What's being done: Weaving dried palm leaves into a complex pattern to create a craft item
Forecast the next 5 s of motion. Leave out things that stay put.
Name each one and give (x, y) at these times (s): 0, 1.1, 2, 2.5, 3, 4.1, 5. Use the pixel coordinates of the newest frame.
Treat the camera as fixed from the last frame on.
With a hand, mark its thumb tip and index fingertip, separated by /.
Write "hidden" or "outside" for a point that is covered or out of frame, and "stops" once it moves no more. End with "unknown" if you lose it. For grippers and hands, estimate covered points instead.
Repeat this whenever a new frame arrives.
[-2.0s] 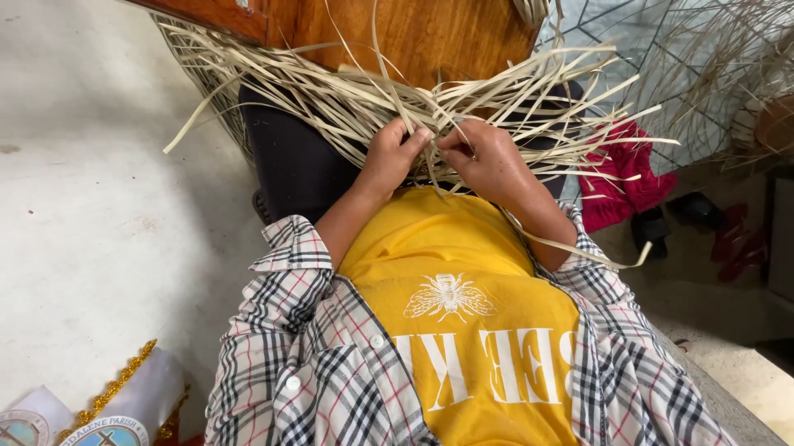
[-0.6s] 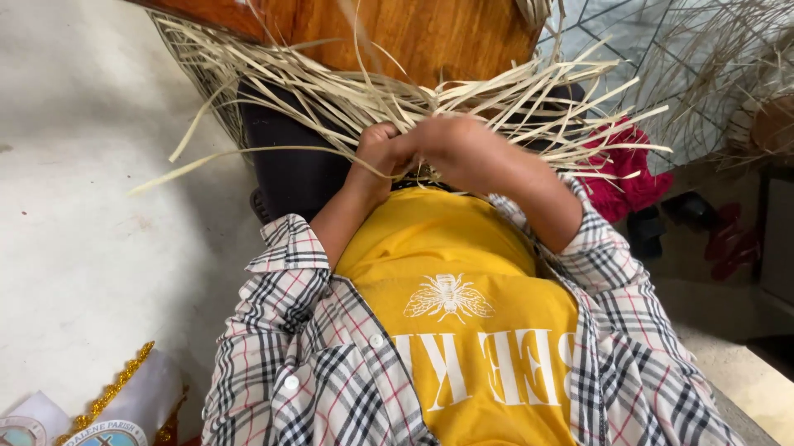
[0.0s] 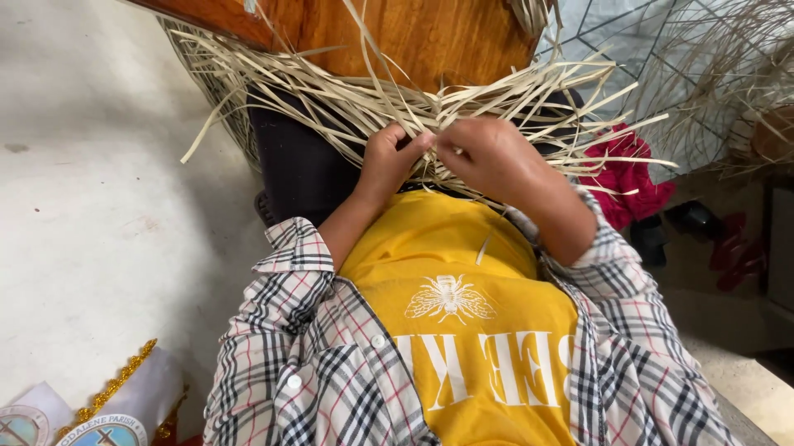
left hand: (423, 134)/(417, 145) (414, 152)/(411, 161) (419, 146)/(408, 125) (412, 139)/(385, 76) (408, 144)/(416, 135) (418, 140)/(414, 146) (375, 72)/(380, 84)
right hand: (437, 156)/(442, 154) (434, 137)/(436, 136) (424, 138)/(427, 135) (409, 138)/(418, 131) (417, 155)/(413, 150) (497, 189)/(506, 187) (421, 163)/(437, 165)

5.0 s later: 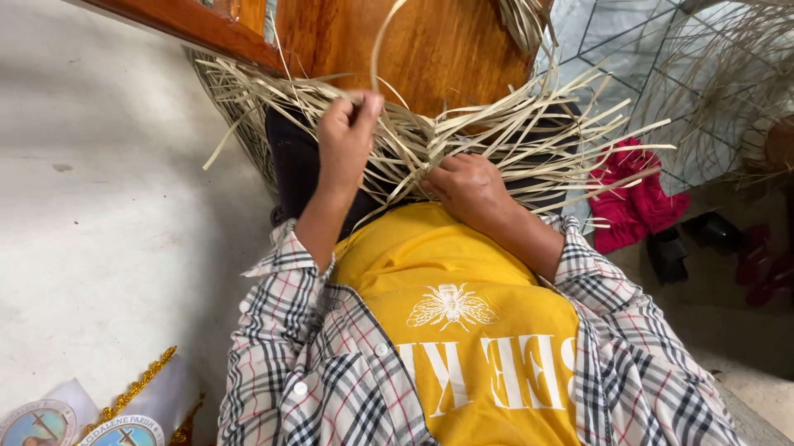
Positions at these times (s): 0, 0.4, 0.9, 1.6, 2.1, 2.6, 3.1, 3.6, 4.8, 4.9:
left hand: (375, 101)/(381, 111) (347, 104)/(355, 128) (426, 166)/(412, 185) (432, 158)/(423, 168) (428, 160)/(407, 172) (438, 153)/(423, 172) (436, 154)/(424, 172) (426, 158)/(426, 161) (422, 161)/(413, 165) (423, 156)/(393, 172)
right hand: (422, 182)/(438, 184) (423, 175)/(440, 179) (430, 180)/(440, 180) (436, 132)/(435, 130) (425, 141)/(430, 150) (436, 195)/(433, 196) (432, 173)/(437, 167) (433, 159)/(442, 166) (420, 133)/(419, 137) (421, 132)/(418, 136)

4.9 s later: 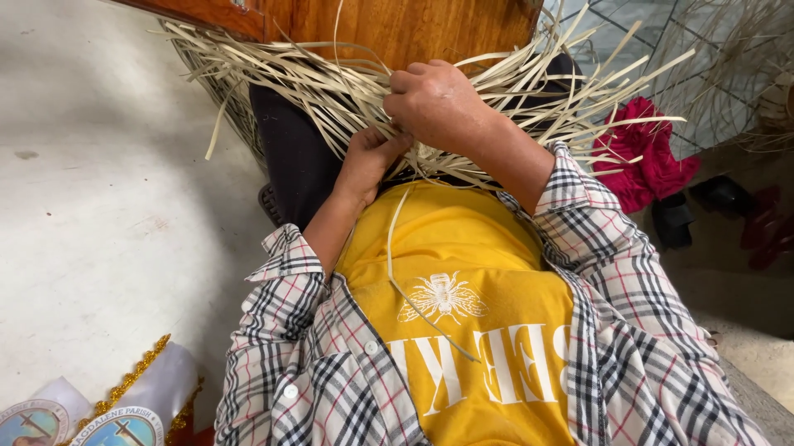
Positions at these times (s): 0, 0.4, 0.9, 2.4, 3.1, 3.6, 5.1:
woven bunch of dried palm leaf strips: (418, 124) (421, 124) (407, 117) (412, 122) (419, 119) (406, 117) (401, 112)
left hand: (412, 136)/(380, 156) (414, 129)/(383, 147) (404, 122)/(397, 130) (392, 118)/(371, 147) (405, 131)/(367, 150) (392, 122)/(385, 134) (377, 130)/(377, 138)
right hand: (409, 109)/(406, 113) (420, 100)/(426, 108) (397, 114)/(398, 109) (400, 135)/(421, 122) (523, 52)/outside (410, 142)/(410, 143) (403, 120)/(405, 123)

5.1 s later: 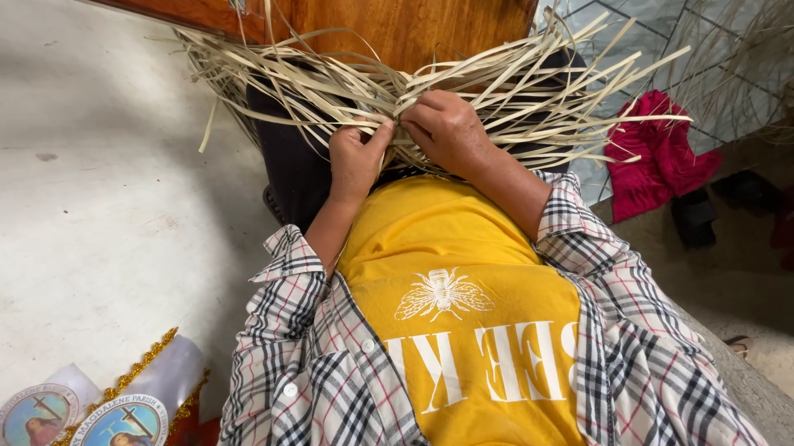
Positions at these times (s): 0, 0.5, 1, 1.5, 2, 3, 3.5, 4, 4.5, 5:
woven bunch of dried palm leaf strips: (401, 109) (400, 109) (406, 112) (407, 114) (407, 112) (421, 110) (418, 106) (417, 105) (420, 110) (423, 110)
left hand: (378, 128)/(378, 136) (390, 120)/(388, 115) (394, 148)/(392, 149) (375, 153)/(367, 159) (295, 161)/(293, 161) (403, 118)/(382, 140) (393, 117)/(385, 145) (396, 118)/(393, 145) (421, 136)/(403, 153) (415, 129)/(412, 130)
right hand: (402, 116)/(405, 119) (399, 123)/(403, 125) (398, 122)/(398, 121) (404, 126)/(407, 124) (406, 119)/(398, 116) (409, 97)/(408, 94) (420, 128)/(423, 124) (414, 128)/(420, 128) (404, 136)/(400, 123) (428, 137)/(428, 134)

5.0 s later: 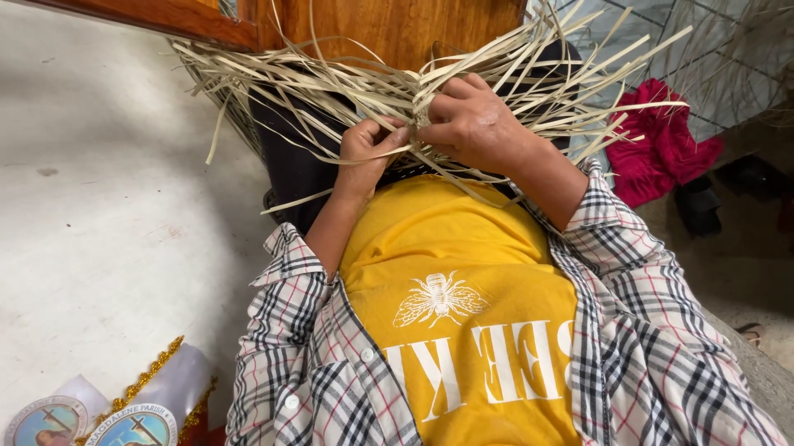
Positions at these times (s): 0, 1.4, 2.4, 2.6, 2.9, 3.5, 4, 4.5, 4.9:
left hand: (408, 130)/(406, 131) (413, 140)/(399, 134) (412, 144)/(401, 145) (411, 144)/(386, 151) (420, 157)/(411, 153) (400, 136)/(401, 136) (400, 132)/(401, 135) (398, 122)/(400, 129) (403, 130)/(393, 143)
right hand: (421, 138)/(422, 135) (404, 131)/(406, 127) (407, 134)/(413, 137) (410, 142)/(413, 139) (422, 142)/(428, 147) (405, 132)/(409, 134) (412, 128)/(419, 127) (410, 128)/(410, 127) (413, 118)/(417, 125)

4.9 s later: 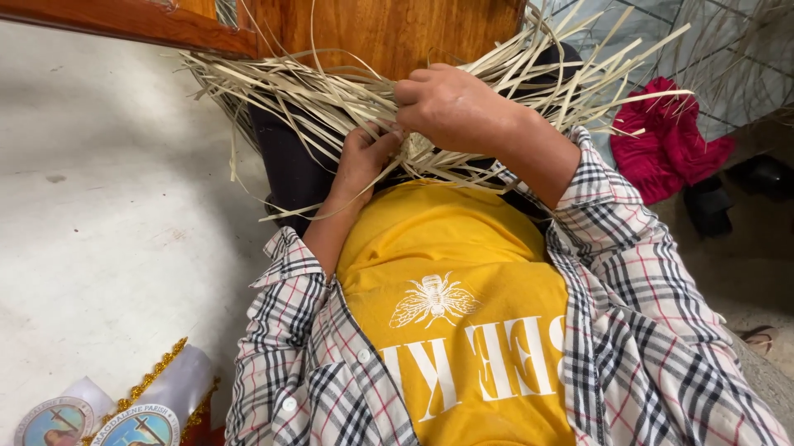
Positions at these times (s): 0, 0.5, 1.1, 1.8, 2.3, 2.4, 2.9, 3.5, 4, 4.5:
woven bunch of dried palm leaf strips: (412, 120) (407, 117) (406, 122) (398, 126) (396, 125) (399, 126) (392, 120) (400, 123) (402, 116) (397, 120)
left hand: (400, 134)/(390, 148) (395, 128)/(398, 136) (391, 132)/(364, 159) (383, 129)/(384, 141) (392, 132)/(384, 147) (403, 132)/(389, 144) (390, 130)/(391, 125) (389, 136)/(387, 132) (377, 118)/(383, 131) (395, 140)/(393, 139)
right hand: (410, 122)/(414, 129) (420, 131)/(421, 138) (382, 112)/(379, 120) (383, 75)/(394, 96) (397, 122)/(400, 119) (398, 126)/(400, 118) (401, 152)/(408, 155) (398, 167)/(389, 160) (402, 148)/(404, 148) (403, 133)/(389, 121)

